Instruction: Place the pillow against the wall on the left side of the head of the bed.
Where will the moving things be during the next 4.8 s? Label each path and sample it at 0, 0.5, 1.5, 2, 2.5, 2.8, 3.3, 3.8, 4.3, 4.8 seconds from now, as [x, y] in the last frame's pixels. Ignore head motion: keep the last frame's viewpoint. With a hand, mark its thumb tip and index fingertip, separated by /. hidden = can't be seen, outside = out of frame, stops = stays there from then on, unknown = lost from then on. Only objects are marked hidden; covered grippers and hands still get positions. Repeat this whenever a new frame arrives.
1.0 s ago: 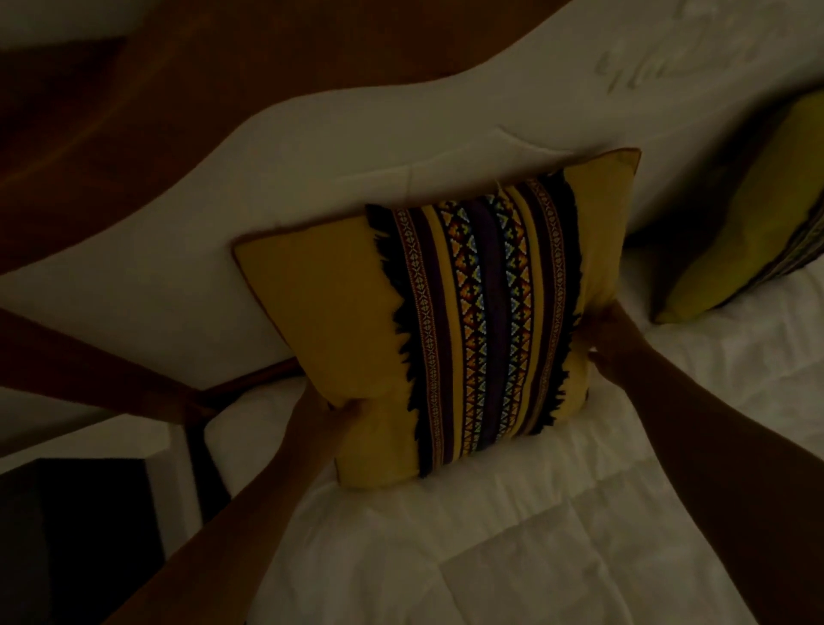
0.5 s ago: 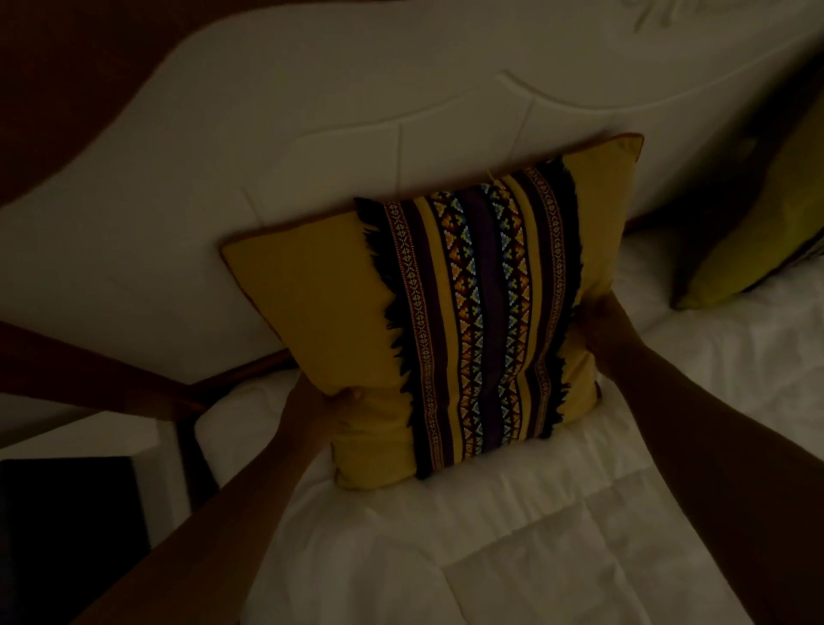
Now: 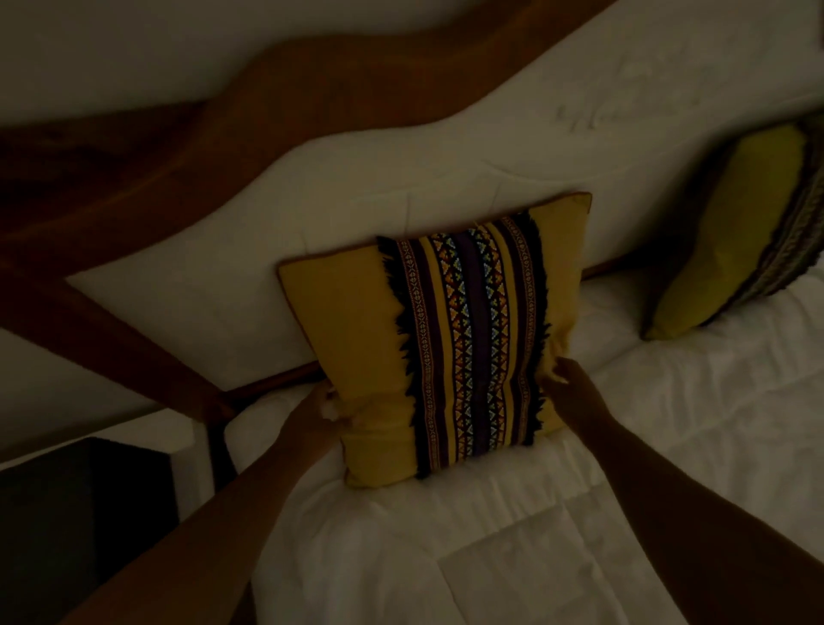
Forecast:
yellow pillow with patterned stripe: [451, 344] [448, 352] [448, 352] [448, 352] [448, 352] [448, 352] [447, 341] [444, 341] [381, 356] [359, 371]
left hand: [362, 416]/[344, 380] [338, 614]/[326, 499] outside outside [340, 528]/[328, 485] [371, 433]/[351, 388] [388, 394]/[331, 360] [374, 392]/[344, 369] [298, 420]/[277, 391] [273, 427]/[263, 406]
right hand: [536, 371]/[552, 360] [562, 559]/[576, 497] outside outside [573, 512]/[595, 466] [556, 406]/[583, 383] [546, 343]/[566, 328] [541, 343]/[538, 314] [487, 338]/[492, 313] [452, 357]/[458, 330]

